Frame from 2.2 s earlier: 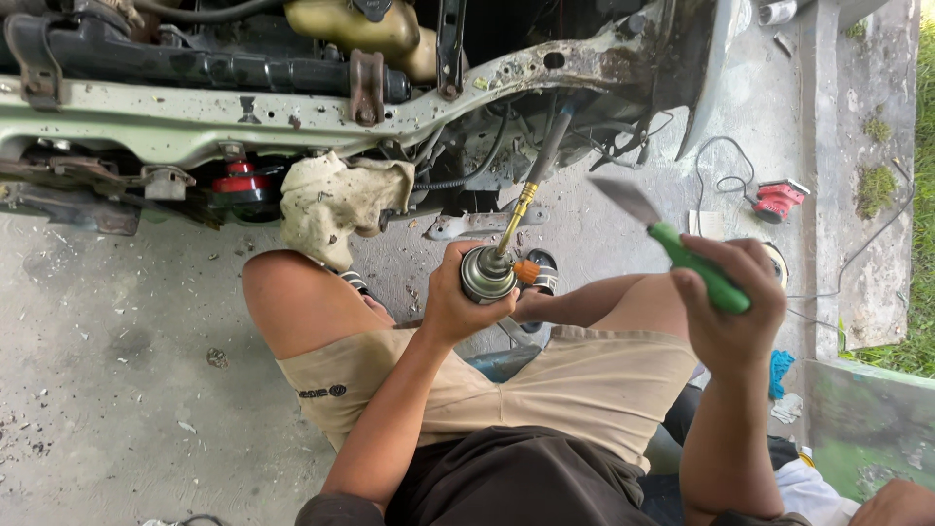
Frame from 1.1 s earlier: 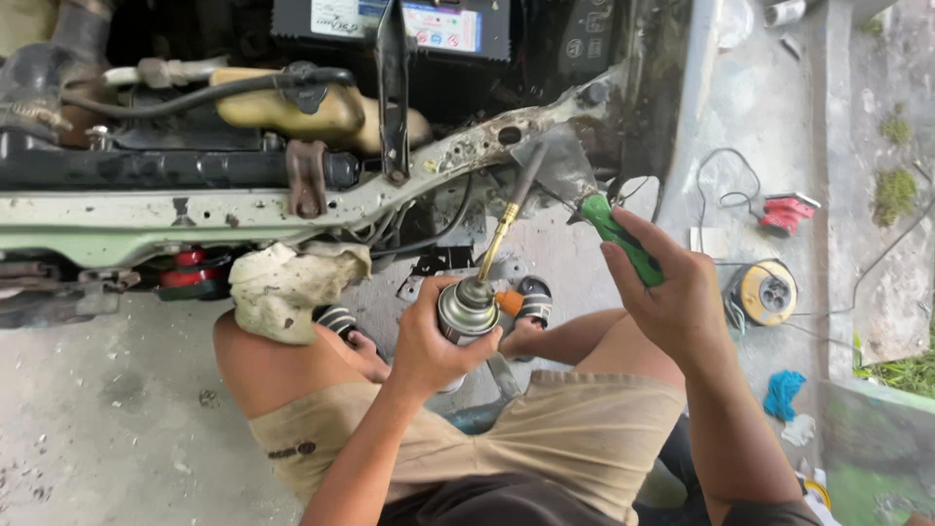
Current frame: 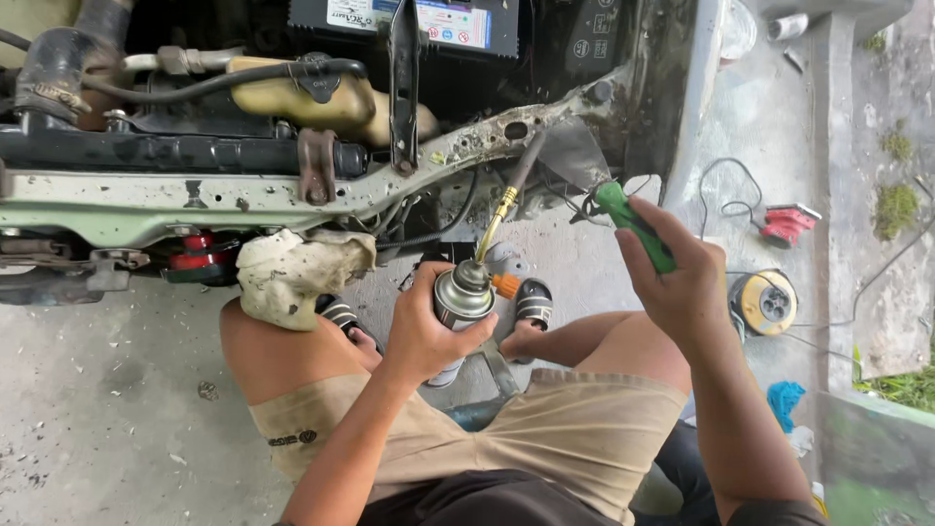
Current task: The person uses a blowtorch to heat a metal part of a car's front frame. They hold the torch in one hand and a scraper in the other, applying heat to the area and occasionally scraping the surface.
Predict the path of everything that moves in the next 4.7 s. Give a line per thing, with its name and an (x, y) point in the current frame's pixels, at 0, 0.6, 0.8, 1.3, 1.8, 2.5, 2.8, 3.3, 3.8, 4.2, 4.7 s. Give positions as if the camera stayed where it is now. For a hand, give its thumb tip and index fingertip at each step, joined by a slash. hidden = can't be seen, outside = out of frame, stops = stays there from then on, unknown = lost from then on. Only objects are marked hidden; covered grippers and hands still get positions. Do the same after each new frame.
butane canister blowtorch with brass neck: (465, 291) (469, 299) (467, 297) (463, 301) (458, 302) (463, 308) (452, 307) (450, 309) (451, 307) (458, 318) (456, 319)
green-handled metal scraper: (611, 197) (590, 179) (604, 184) (589, 185) (596, 188) (585, 186) (596, 206) (603, 193) (653, 187) (661, 154) (638, 134)
left hand: (492, 318)/(458, 279) (497, 328)/(463, 286) (492, 328)/(460, 288) (491, 325)/(455, 284) (487, 329)/(451, 288) (491, 336)/(454, 293) (483, 330)/(448, 291) (478, 334)/(447, 295) (475, 335)/(442, 294) (481, 346)/(449, 303) (478, 346)/(447, 304)
right hand: (621, 235)/(626, 207) (598, 210)/(606, 185) (606, 220)/(617, 194) (595, 218)/(604, 192) (609, 218)/(616, 195) (597, 220)/(603, 194) (608, 238)/(616, 211) (619, 233)/(623, 209) (674, 216)/(679, 219) (679, 173)/(686, 162) (657, 136)/(655, 138)

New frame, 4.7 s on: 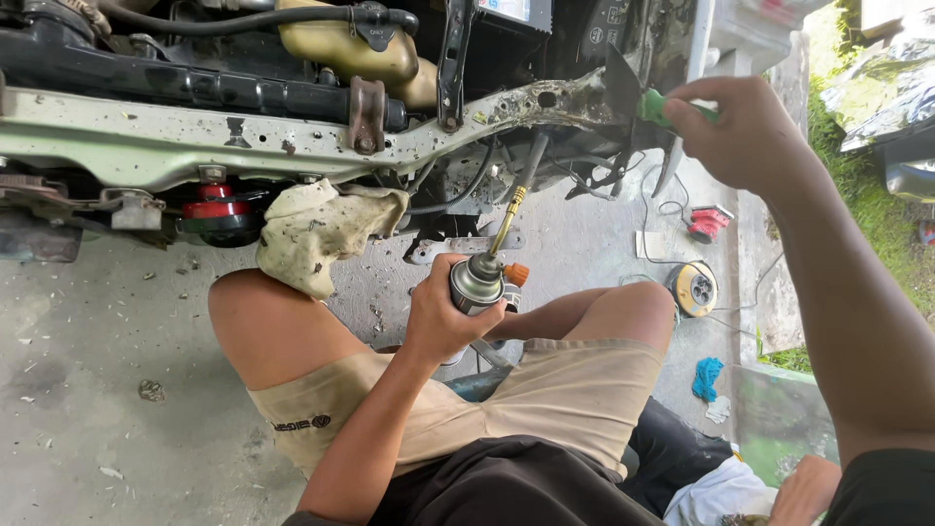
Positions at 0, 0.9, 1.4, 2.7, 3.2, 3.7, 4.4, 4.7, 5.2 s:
butane canister blowtorch with brass neck: (478, 279) (446, 303) (446, 296) (452, 302) stops
green-handled metal scraper: (652, 107) (622, 174) (601, 178) (593, 171) (599, 178) (595, 174) (591, 177) (597, 186) (586, 178)
left hand: (500, 304)/(468, 265) (473, 324)/(436, 290) (473, 317)/(437, 283) (481, 321)/(448, 285) stops
right hand: (672, 107)/(664, 112) (621, 208)/(627, 185) (597, 201)/(608, 191) (588, 202)/(602, 189) (594, 206)/(608, 192) (590, 203)/(604, 191) (586, 203)/(598, 192) (593, 215)/(607, 201) (579, 200)/(590, 188)

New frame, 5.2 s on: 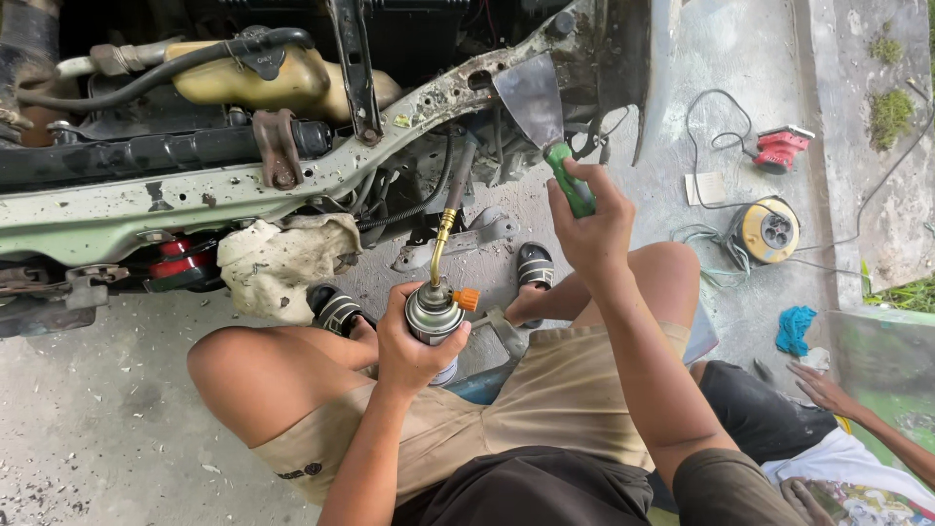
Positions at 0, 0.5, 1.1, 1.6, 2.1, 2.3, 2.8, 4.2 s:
butane canister blowtorch with brass neck: (434, 308) (429, 306) (436, 321) (472, 187) (501, 177) (510, 196) (507, 200) (517, 200)
green-handled metal scraper: (557, 153) (563, 153) (527, 241) (503, 253) (524, 251) (554, 268) (679, 150) (617, 102)
left hand: (466, 324)/(430, 291) (463, 321)/(425, 290) (473, 329)/(442, 296) (518, 193)/(478, 153) (540, 198)/(499, 158) (545, 208)/(515, 176) (548, 214)/(500, 180) (554, 220)/(509, 186)
right hand: (554, 180)/(564, 165) (562, 182)/(573, 167) (535, 257)/(539, 240) (514, 267)/(515, 256) (538, 267)/(531, 260) (569, 291)/(560, 276) (700, 197)/(689, 164) (612, 134)/(621, 106)

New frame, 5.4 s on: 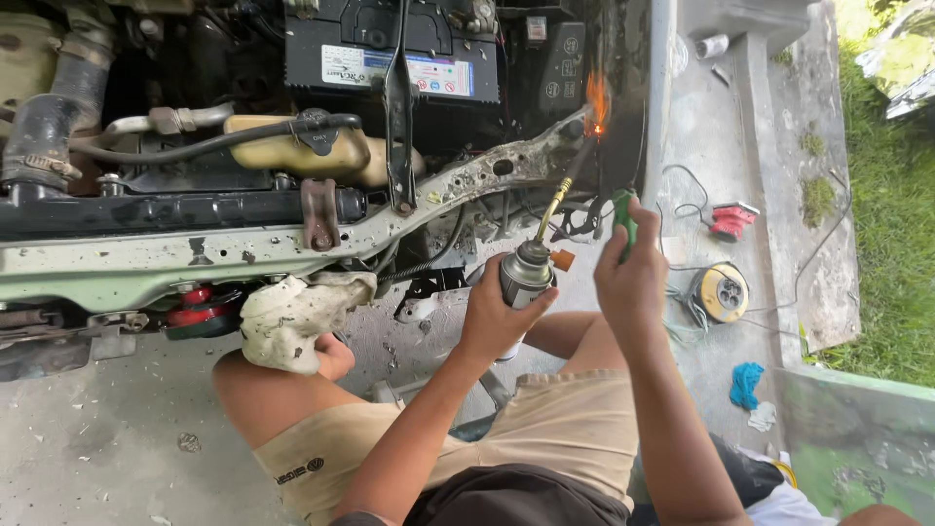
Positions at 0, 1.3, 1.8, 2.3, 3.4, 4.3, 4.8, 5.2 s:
butane canister blowtorch with brass neck: (526, 273) (521, 257) (512, 264) (507, 260) (507, 264) (507, 271) (509, 267) (502, 265)
green-handled metal scraper: (624, 200) (642, 195) (638, 180) (619, 209) (602, 185) (590, 175) (599, 177) (597, 169)
left hand: (560, 294)/(517, 258) (558, 278)/(516, 241) (551, 285)/(508, 244) (545, 277)/(504, 242) (549, 284)/(503, 245) (550, 290)/(505, 249) (546, 288)/(504, 248) (539, 287)/(497, 249)
right hand: (620, 231)/(628, 209) (640, 232)/(639, 206) (632, 223)/(632, 187) (622, 242)/(622, 223) (608, 209)/(610, 191) (585, 205)/(593, 189) (602, 206)/(606, 188) (600, 200)/(603, 183)

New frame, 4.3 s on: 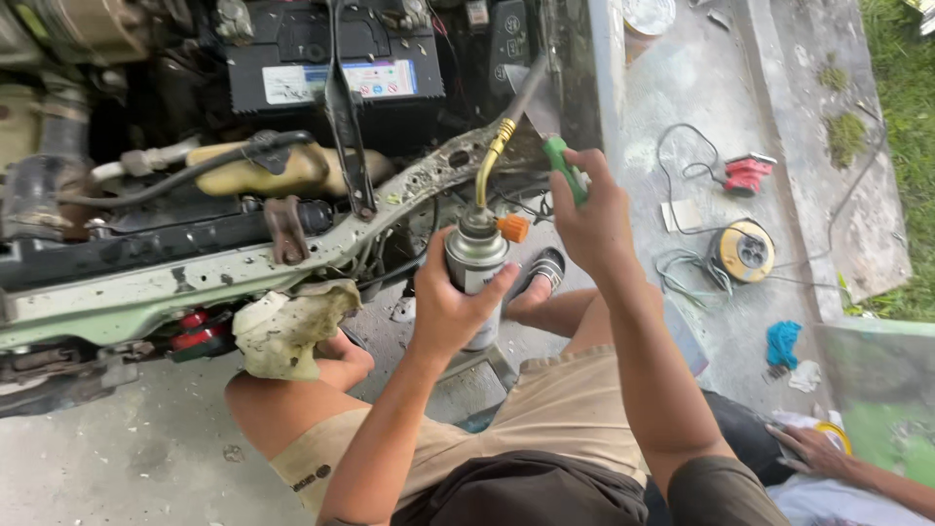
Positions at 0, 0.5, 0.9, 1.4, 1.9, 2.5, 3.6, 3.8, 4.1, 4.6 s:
butane canister blowtorch with brass neck: (476, 256) (477, 252) (471, 251) (475, 247) (472, 251) (480, 252) (487, 249) (492, 253) (502, 254) (512, 256)
green-handled metal scraper: (555, 148) (564, 148) (559, 140) (565, 134) (583, 118) (618, 131) stops
left hand: (520, 270)/(473, 235) (515, 268)/(472, 234) (508, 268)/(465, 235) (514, 266)/(469, 233) (511, 267)/(467, 234) (514, 263)/(470, 235) (527, 270)/(474, 237) (532, 274)/(484, 243) (536, 268)/(490, 239) (546, 274)/(499, 245)
right hand: (554, 179)/(561, 161) (569, 178)/(573, 159) (566, 172)/(569, 154) (570, 166)/(573, 145) (607, 140)/(599, 123) (622, 165)/(622, 144) (613, 172)/(615, 149) (605, 174)/(607, 150) (614, 182)/(614, 154) (608, 171)/(613, 148)

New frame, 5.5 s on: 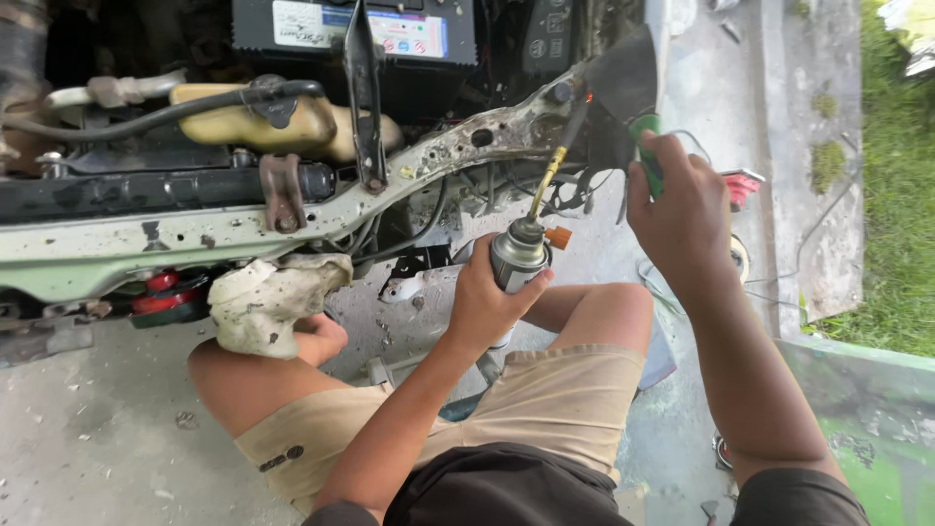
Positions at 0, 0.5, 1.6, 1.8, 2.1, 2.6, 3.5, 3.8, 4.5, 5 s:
butane canister blowtorch with brass neck: (520, 253) (497, 246) (494, 220) (500, 226) (482, 224) (482, 227) (486, 240) stops
green-handled metal scraper: (643, 129) (695, 76) (671, 67) (670, 85) (686, 84) (686, 62) (678, 77) (667, 65) (679, 64) (684, 43)
left hand: (551, 276)/(504, 240) (535, 273)/(493, 232) (528, 240)/(480, 196) (531, 241)/(484, 198) (514, 246)/(474, 203) (514, 249)/(475, 206) (519, 260)/(484, 221) (523, 261)/(488, 221) (519, 262)/(482, 220) (519, 259)/(480, 217)
right hand: (633, 165)/(640, 143) (729, 99)/(737, 71) (705, 82)/(710, 56) (708, 85)/(713, 63) (716, 95)/(724, 76) (718, 65)/(719, 38) (706, 96)/(709, 79) (698, 81)/(697, 64) (710, 84)/(712, 64) (714, 63)/(723, 42)

